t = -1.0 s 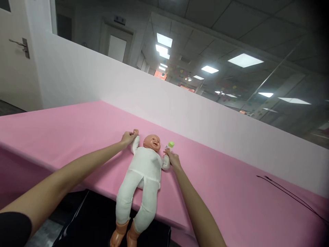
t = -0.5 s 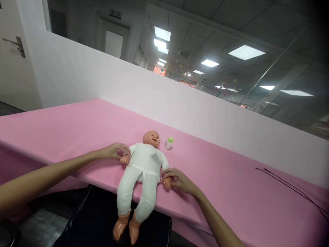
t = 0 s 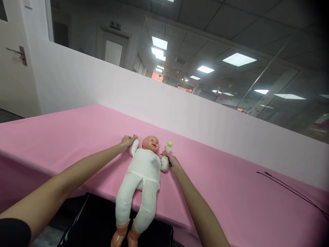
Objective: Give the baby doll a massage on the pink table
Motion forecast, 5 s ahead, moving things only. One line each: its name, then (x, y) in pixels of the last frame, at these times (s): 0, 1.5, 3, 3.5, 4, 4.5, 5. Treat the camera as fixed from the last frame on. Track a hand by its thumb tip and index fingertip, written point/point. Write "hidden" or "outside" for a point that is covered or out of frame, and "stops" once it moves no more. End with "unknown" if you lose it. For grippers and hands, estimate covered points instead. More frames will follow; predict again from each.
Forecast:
left hand: (142, 137)/(135, 142) (128, 165)/(132, 164) unknown
right hand: (162, 151)/(162, 154) (165, 182)/(161, 176) (170, 151)/(172, 143) unknown

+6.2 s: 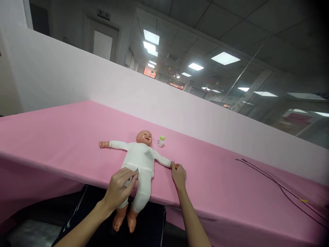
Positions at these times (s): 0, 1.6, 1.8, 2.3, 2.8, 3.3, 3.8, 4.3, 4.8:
left hand: (134, 177)/(138, 177) (132, 161)/(130, 153) (119, 200)/(124, 190) (114, 218)/(124, 212) (116, 188)/(119, 182) (121, 180)/(125, 177) (122, 176)/(124, 171) (123, 188)/(126, 184) (128, 171)/(129, 170)
right hand: (173, 162)/(172, 167) (149, 158)/(151, 151) (168, 158)/(170, 154) (170, 163)/(174, 165) (165, 150)/(164, 150) (161, 149)/(161, 153) (161, 150)/(161, 153) (164, 152)/(164, 156) (161, 156)/(161, 159)

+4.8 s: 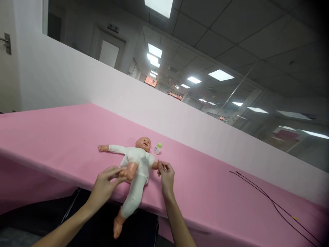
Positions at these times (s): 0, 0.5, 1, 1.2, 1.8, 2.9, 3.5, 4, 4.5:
left hand: (125, 176)/(127, 175) (119, 208)/(126, 203) (124, 182)/(126, 178) (131, 160)/(131, 160) (118, 233)/(118, 231) (124, 204)/(126, 197) (126, 188)/(128, 183) (128, 196)/(129, 194) (124, 186)/(126, 181)
right hand: (158, 164)/(157, 166) (162, 164)/(161, 166) (151, 164)/(152, 164) (145, 166)/(145, 167) (164, 161)/(165, 165) (162, 159)/(162, 163) (160, 159)/(160, 163) (157, 160)/(158, 163) (167, 160)/(167, 165)

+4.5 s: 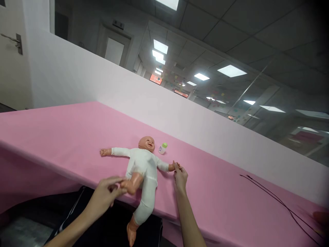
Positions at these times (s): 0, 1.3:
left hand: (128, 188)/(130, 182) (107, 236)/(116, 229)
right hand: (174, 162)/(173, 166) (174, 168)/(177, 173)

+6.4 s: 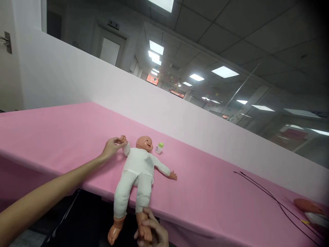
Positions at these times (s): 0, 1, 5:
left hand: (128, 143)/(125, 144) (114, 142)/(113, 143) unknown
right hand: (141, 236)/(144, 216) outside/(147, 230) unknown

